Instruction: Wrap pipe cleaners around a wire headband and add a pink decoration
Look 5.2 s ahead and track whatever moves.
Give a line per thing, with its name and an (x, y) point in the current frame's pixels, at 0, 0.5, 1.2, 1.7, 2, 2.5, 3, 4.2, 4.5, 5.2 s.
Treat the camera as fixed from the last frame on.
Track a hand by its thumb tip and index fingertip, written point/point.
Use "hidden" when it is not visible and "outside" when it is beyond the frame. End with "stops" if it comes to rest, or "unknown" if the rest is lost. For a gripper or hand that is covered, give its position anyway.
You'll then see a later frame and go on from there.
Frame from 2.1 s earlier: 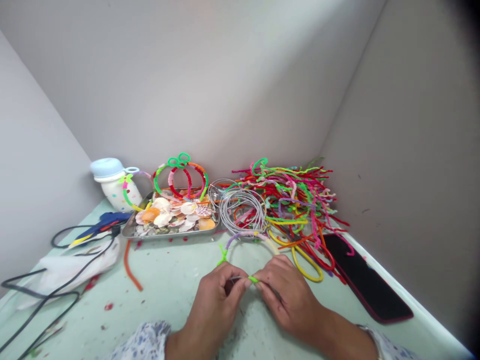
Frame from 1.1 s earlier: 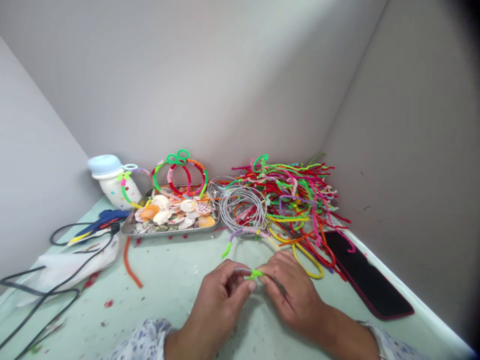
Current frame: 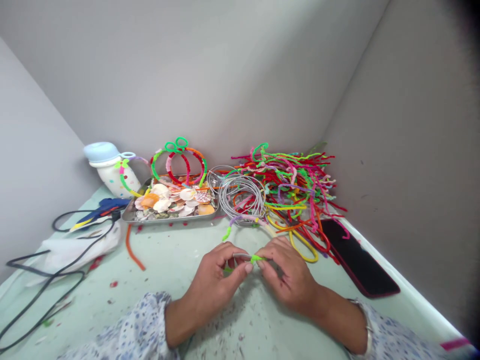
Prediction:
lime green pipe cleaner: (254, 259) (252, 267) (248, 271) (247, 273) (245, 277) (236, 295) (224, 282) (229, 255) (229, 251) (232, 248)
left hand: (252, 263)/(253, 266) (253, 263)/(250, 274) (246, 261)/(249, 258) (245, 264)/(251, 266) (247, 265)/(251, 268) (246, 266)/(249, 266) (251, 265)/(248, 268) (248, 265)/(247, 275) (248, 261)/(245, 276) (246, 265)/(239, 276)
right hand: (263, 263)/(257, 262) (262, 268)/(248, 262) (263, 263)/(255, 261) (261, 268)/(252, 267) (262, 270)/(253, 268) (260, 270)/(252, 268) (260, 270)/(252, 269) (258, 272)/(251, 271) (258, 270)/(251, 271) (257, 276)/(248, 275)

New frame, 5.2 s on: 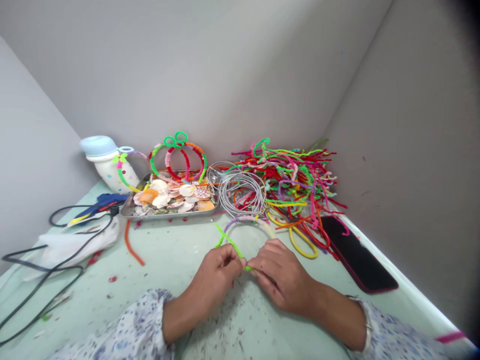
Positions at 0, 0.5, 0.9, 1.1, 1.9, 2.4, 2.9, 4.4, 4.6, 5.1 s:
lime green pipe cleaner: (232, 244) (232, 242) (237, 236) (236, 236) (241, 234) (235, 239) (250, 258) stops
left hand: (246, 261)/(239, 271) (248, 255)/(243, 267) (244, 262)/(247, 257) (243, 259)/(250, 259) (242, 260)/(252, 256) (241, 259)/(252, 255) (243, 257)/(249, 258) (243, 260)/(248, 265) stops
right hand: (257, 271)/(248, 271) (259, 265)/(251, 264) (260, 262)/(254, 260) stops

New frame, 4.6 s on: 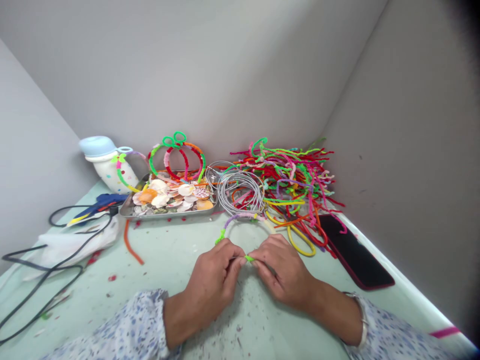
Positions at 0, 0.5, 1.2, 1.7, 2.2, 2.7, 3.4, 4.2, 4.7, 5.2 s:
lime green pipe cleaner: (248, 259) (250, 256) (246, 263) (247, 262) (245, 266) (243, 272) (228, 255) (231, 243) stops

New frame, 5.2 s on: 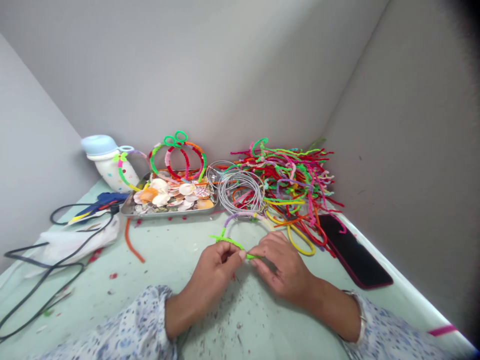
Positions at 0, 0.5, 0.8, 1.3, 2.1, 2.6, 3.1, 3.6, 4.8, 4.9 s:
lime green pipe cleaner: (232, 242) (234, 245) (239, 236) (240, 237) (250, 254) (250, 252) (250, 255) (249, 254) (245, 260) (246, 260)
left hand: (246, 252)/(244, 263) (243, 256)/(239, 266) (245, 257)/(246, 251) (241, 254)/(251, 252) (241, 252)/(247, 254) (240, 252)/(247, 251) (241, 253)/(246, 261) (240, 251)/(244, 261) (243, 250)/(243, 267) (243, 252)/(246, 267)

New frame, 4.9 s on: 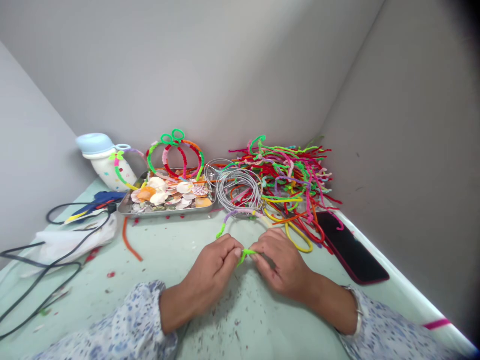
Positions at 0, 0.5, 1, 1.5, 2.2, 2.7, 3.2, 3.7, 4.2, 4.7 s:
lime green pipe cleaner: (244, 257) (245, 259) (243, 261) (235, 276) (229, 252) (230, 246) (232, 243) (233, 243) (234, 244) (239, 237)

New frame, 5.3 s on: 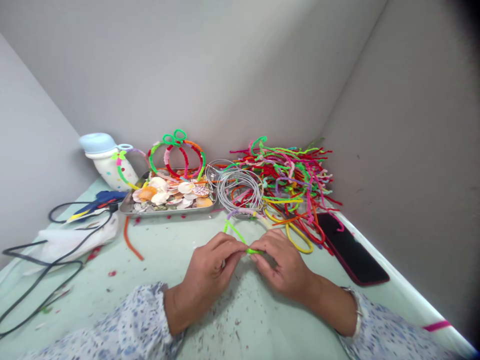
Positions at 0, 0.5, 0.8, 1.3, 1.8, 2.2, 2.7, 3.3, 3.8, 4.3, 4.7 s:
lime green pipe cleaner: (241, 237) (239, 238) (247, 252) (247, 250) (247, 250) (247, 252) (248, 251) (247, 253) (246, 253) (243, 256) (239, 260)
left hand: (240, 252)/(251, 250) (236, 254)/(250, 250) (238, 251)/(245, 252) (239, 250)/(245, 251) (239, 250)/(244, 251) (237, 250)/(241, 256) (238, 251)/(241, 255) (238, 251)/(242, 260) (239, 249)/(240, 263) (240, 249)/(238, 264) (240, 245)/(234, 265)

